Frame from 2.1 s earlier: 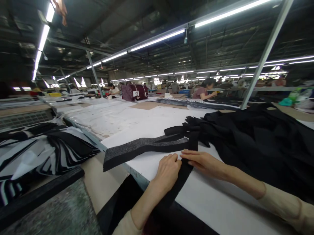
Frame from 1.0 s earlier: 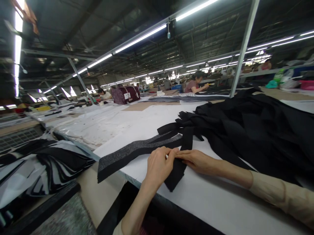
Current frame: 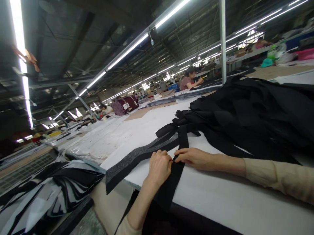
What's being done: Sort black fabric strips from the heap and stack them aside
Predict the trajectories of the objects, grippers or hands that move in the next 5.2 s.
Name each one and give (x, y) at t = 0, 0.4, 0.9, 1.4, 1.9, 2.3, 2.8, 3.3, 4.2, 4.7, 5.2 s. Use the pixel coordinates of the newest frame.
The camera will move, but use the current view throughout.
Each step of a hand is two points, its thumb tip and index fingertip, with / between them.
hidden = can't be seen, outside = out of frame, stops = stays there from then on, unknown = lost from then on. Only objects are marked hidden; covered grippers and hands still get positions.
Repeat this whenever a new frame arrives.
black fabric strip: (177, 170) (177, 171) (175, 170) (177, 170) (175, 172) (170, 181) (166, 178) (176, 151) (174, 153) stops
left hand: (172, 160)/(173, 162) (171, 159)/(173, 160) (168, 168)/(172, 164) (167, 169)/(171, 168) (162, 178)/(167, 176) (156, 187)/(162, 185) (155, 192)/(160, 188) (162, 171)/(166, 171) (155, 180)/(160, 182) (155, 181)/(160, 184) (156, 186)/(160, 188)
right hand: (183, 160)/(175, 164) (183, 160)/(177, 165) (183, 160)/(175, 160) (184, 159)/(171, 161) (185, 160)/(168, 163) (175, 172)/(164, 171) (170, 188)/(161, 182) (173, 169)/(164, 170) (176, 172)/(162, 177) (176, 172)/(162, 177) (179, 172)/(160, 182)

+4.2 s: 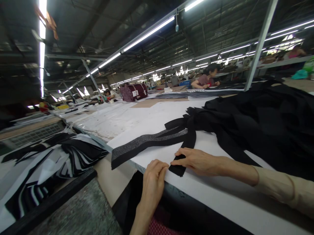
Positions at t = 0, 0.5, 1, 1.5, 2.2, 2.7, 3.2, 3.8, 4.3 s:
black fabric strip: (188, 145) (189, 145) (188, 146) (191, 169) (228, 144) hidden hidden hidden hidden
heap of black fabric strips: (263, 125) (263, 125) (263, 125) (263, 125) (280, 120) (283, 122) (280, 119) (291, 116) (274, 117)
stack of grey-faced black strips: (148, 142) (148, 142) (148, 142) (146, 141) (141, 142) (139, 143) stops
left hand: (165, 165)/(170, 169) (165, 166)/(169, 171) (166, 171)/(169, 174) (167, 147)/(170, 142) (157, 142)/(157, 141) stops
right hand: (186, 163)/(171, 165) (187, 163)/(171, 165) (190, 164)/(169, 169) (179, 154)/(175, 146) (216, 131)/(206, 131) (208, 123)/(209, 108) (219, 95)/(219, 92) (263, 96)/(266, 93) (246, 85)/(254, 81)

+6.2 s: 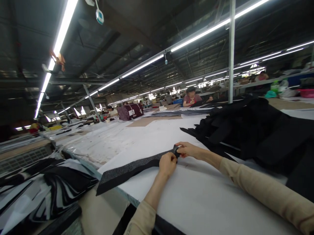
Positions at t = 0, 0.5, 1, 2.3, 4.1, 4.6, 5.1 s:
stack of grey-faced black strips: (141, 166) (140, 165) (143, 166) (141, 174) (145, 158) (147, 168) (144, 168)
black fabric strip: hidden (170, 148) (165, 152) (157, 158) (122, 164) hidden hidden
left hand: (176, 159)/(176, 160) (173, 153)/(172, 155) (162, 151)/(161, 153) (156, 155)/(156, 158) (56, 176)/(61, 178) unknown
right hand: (178, 152)/(174, 147) (172, 150)/(172, 145) (176, 149)/(174, 143) (168, 152)/(164, 147) (171, 132)/(173, 135) (177, 144)/(178, 144) (172, 143)/(173, 147)

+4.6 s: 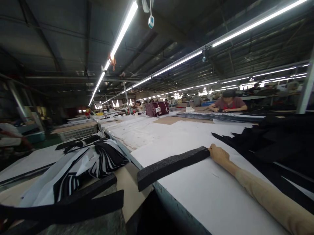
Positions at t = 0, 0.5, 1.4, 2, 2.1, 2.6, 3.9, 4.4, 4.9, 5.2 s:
black fabric strip: hidden hidden (186, 204) (196, 199) (200, 204) (212, 210) (213, 211) (212, 212) (212, 216) (213, 218)
right hand: (209, 149)/(210, 149) (206, 146)/(206, 150) (228, 201)/(213, 179) (245, 194)/(226, 183) (246, 193)/(228, 182) (247, 183)/(238, 184) (249, 187)/(245, 189) (248, 182)/(236, 180) (260, 190)/(236, 185) (258, 198)/(227, 188)

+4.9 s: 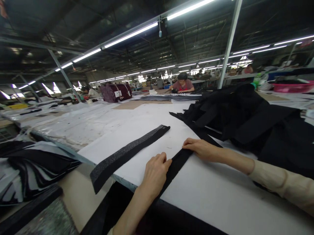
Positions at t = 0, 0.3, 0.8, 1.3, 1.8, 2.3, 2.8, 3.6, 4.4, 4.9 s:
black fabric strip: (164, 183) (165, 185) (158, 190) (162, 178) (162, 177) (164, 176) (163, 179) (158, 177) (164, 181) (170, 189)
left hand: (165, 163)/(171, 164) (166, 163)/(169, 166) (155, 175)/(161, 175) (160, 161)/(164, 164) (164, 156)/(169, 156) (162, 159)/(166, 161) (162, 160)/(165, 160) (148, 169)/(158, 165) (158, 171)/(161, 164) (168, 175)/(167, 183)
right hand: (195, 149)/(182, 151) (194, 156)/(175, 156) (189, 160)/(172, 158) (189, 144)/(177, 142) (183, 145)/(172, 145) (189, 149)/(171, 148) (185, 151)/(167, 153) (178, 149)/(170, 144) (170, 167)/(174, 170) (173, 179)/(173, 184)

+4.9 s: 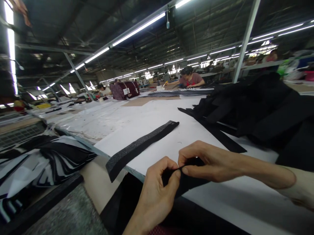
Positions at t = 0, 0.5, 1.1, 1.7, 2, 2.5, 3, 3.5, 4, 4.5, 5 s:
black fabric strip: (183, 181) (181, 183) (181, 184) (174, 178) (164, 169) (174, 168) (171, 170) (177, 168) (179, 165) (173, 172) (177, 157)
left hand: (180, 168)/(179, 175) (176, 169)/(174, 174) (178, 169)/(177, 176) (167, 177)/(165, 178) (153, 170)/(157, 170) (166, 162)/(169, 165) (167, 145)/(170, 149) (172, 159)/(177, 160) (169, 163)/(174, 164) (160, 173)/(167, 172) (168, 154)/(173, 155)
right hand: (186, 172)/(185, 177) (184, 172)/(183, 173) (182, 171)/(185, 176) (183, 166)/(184, 168) (194, 141)/(194, 145) (189, 142)/(182, 142) (190, 146)/(182, 146) (190, 146)/(183, 148) (189, 156)/(177, 155) (193, 158)/(171, 160) (188, 147)/(172, 148)

